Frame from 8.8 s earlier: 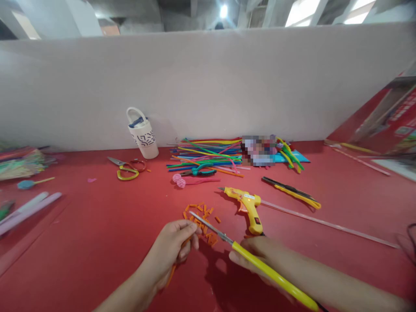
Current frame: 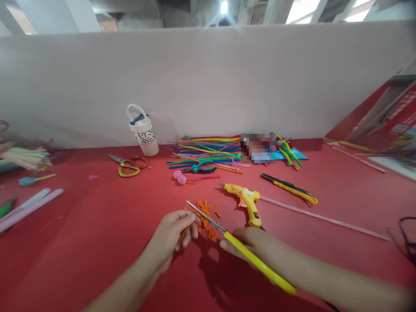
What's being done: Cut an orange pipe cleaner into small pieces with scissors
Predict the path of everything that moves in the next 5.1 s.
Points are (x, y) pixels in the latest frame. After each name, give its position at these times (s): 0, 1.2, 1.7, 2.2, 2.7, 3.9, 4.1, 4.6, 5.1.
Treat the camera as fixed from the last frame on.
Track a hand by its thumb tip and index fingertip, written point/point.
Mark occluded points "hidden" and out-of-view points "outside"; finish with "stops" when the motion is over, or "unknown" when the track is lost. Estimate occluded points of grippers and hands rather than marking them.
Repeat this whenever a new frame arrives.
large yellow-and-red-handled scissors: hidden (217, 239) (230, 214) (246, 244) hidden (232, 247) (233, 247) (217, 221) (220, 226)
bunch of orange pipe cleaner lengths: (186, 231) (212, 245) (206, 226) (192, 215) (195, 217) (189, 230) (189, 232) (205, 238) hidden
left hand: (199, 215)/(198, 231) (216, 246)/(218, 258) (207, 228)/(207, 243) (194, 214)/(196, 225) (198, 217)/(199, 232) (198, 216)/(197, 234) (199, 216)/(198, 235) (212, 232)/(214, 245) (217, 249)/(217, 264)

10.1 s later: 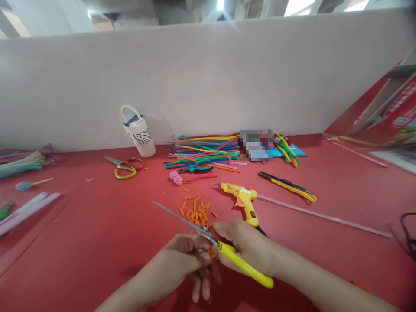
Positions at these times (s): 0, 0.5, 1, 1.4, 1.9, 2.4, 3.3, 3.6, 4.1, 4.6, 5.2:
large yellow-and-red-handled scissors: (218, 245) (234, 222) (239, 261) (239, 261) (237, 260) (229, 248) (237, 209) (253, 195) (227, 219) (260, 204) (302, 236)
bunch of orange pipe cleaner lengths: (212, 252) (198, 223) (192, 222) (193, 221) (192, 222) (193, 227) (196, 236) (191, 240) hidden hidden hidden
left hand: (218, 257)/(216, 266) (197, 226)/(195, 242) (194, 224)/(194, 237) (193, 224)/(194, 238) (193, 223)/(193, 237) (196, 220)/(194, 231) (193, 238)/(210, 233) (196, 226)/(205, 240) (198, 249)/(198, 264) (193, 259)/(192, 274) (191, 256)/(193, 269)
right hand: (222, 255)/(229, 249) (224, 247)/(244, 249) (229, 257)/(236, 282) (232, 286)/(243, 293) (233, 263)/(235, 281) (224, 261)/(238, 281) (222, 222)/(243, 235) (242, 208)/(256, 221) (246, 233)/(238, 221) (270, 219)/(268, 215) (320, 257)/(301, 238)

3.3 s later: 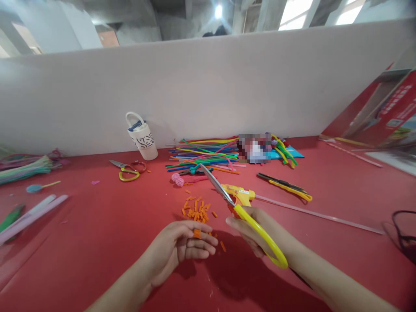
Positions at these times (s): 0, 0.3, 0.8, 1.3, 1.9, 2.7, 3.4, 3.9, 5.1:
large yellow-and-red-handled scissors: (235, 207) (250, 195) (227, 218) (258, 203) (298, 234) (194, 208) (201, 200) (202, 200) (214, 188)
pile of small orange pipe cleaner pieces: (197, 211) (197, 211) (197, 211) (197, 211) (197, 211) (200, 219) (203, 227) (201, 226) (200, 217)
left hand: (194, 235)/(211, 230) (197, 224)/(206, 237) (199, 245)/(200, 259) (195, 254)/(194, 269) (193, 252)/(195, 264) (177, 226)/(192, 219) unknown
right hand: (221, 219)/(241, 231) (240, 207)/(253, 219) (245, 231)/(238, 221) (266, 218)/(266, 213) (315, 253)/(298, 236) (207, 223)/(205, 217) (212, 220)/(214, 214) (213, 219)/(215, 212) (215, 204)/(221, 200)

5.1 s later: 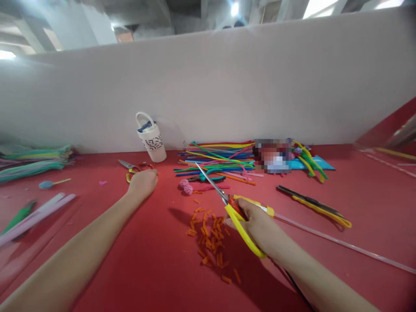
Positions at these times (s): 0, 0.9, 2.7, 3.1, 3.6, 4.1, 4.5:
large yellow-and-red-handled scissors: (228, 202) (213, 214) (220, 212) (237, 221) (256, 217) (263, 215) (257, 222)
pile of small orange pipe cleaner pieces: (210, 236) (208, 242) (212, 249) (212, 249) (218, 243) (214, 233) (212, 231)
left hand: (162, 180)/(161, 176) (188, 226)/(191, 222) unknown
right hand: (229, 220)/(236, 217) (223, 237)/(225, 231) (230, 235)/(233, 232) (242, 237)/(253, 242) (252, 232)/(255, 232) (257, 232)/(260, 230) (251, 238)/(259, 236)

